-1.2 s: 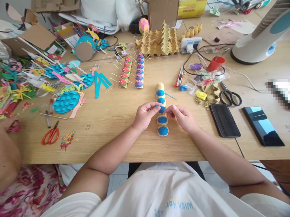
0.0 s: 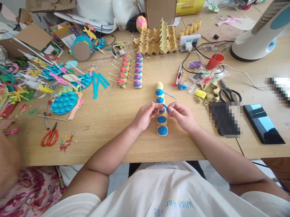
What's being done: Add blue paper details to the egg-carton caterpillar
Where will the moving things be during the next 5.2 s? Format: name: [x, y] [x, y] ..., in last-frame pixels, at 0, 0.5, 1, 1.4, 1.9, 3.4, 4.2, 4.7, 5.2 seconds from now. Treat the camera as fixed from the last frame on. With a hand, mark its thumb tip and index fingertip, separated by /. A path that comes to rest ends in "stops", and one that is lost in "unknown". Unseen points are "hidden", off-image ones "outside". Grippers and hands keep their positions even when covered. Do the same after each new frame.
small blue clay-like strip: [166, 107] [164, 109] [172, 104] [179, 93] [166, 80] [161, 85] stops
left hand: [153, 100]/[162, 107] [163, 106]/[161, 112] [153, 99]/[157, 100] [148, 95]/[148, 95] [149, 86]/[149, 85] [158, 83]/[157, 81] [158, 80]/[158, 88] [162, 84]/[162, 86] [160, 84]/[160, 83]
right hand: [168, 107]/[168, 113] [164, 111]/[165, 113] [176, 98]/[174, 112] [176, 94]/[181, 98] [167, 76]/[168, 86] [159, 85]/[161, 86] [163, 78]/[164, 89] [163, 77]/[164, 89] [161, 80]/[162, 88]

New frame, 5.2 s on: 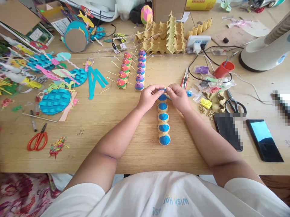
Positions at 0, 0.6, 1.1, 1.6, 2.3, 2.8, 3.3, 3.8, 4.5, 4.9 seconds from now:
right hand: [167, 87]/[166, 93] [167, 85]/[166, 87] [165, 82]/[167, 85] [164, 87]/[168, 87] [168, 84]/[172, 85] [166, 84]/[171, 86] [165, 86]/[169, 87] [167, 84]/[170, 85] [167, 85]/[166, 90] [167, 85]/[166, 89]

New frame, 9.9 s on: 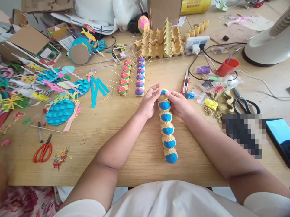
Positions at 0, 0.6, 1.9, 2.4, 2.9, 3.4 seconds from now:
left hand: [163, 87]/[160, 84] [167, 93]/[159, 86] [163, 89]/[160, 85] [159, 84]/[159, 85] [164, 90]/[160, 86] [165, 94]/[160, 83]

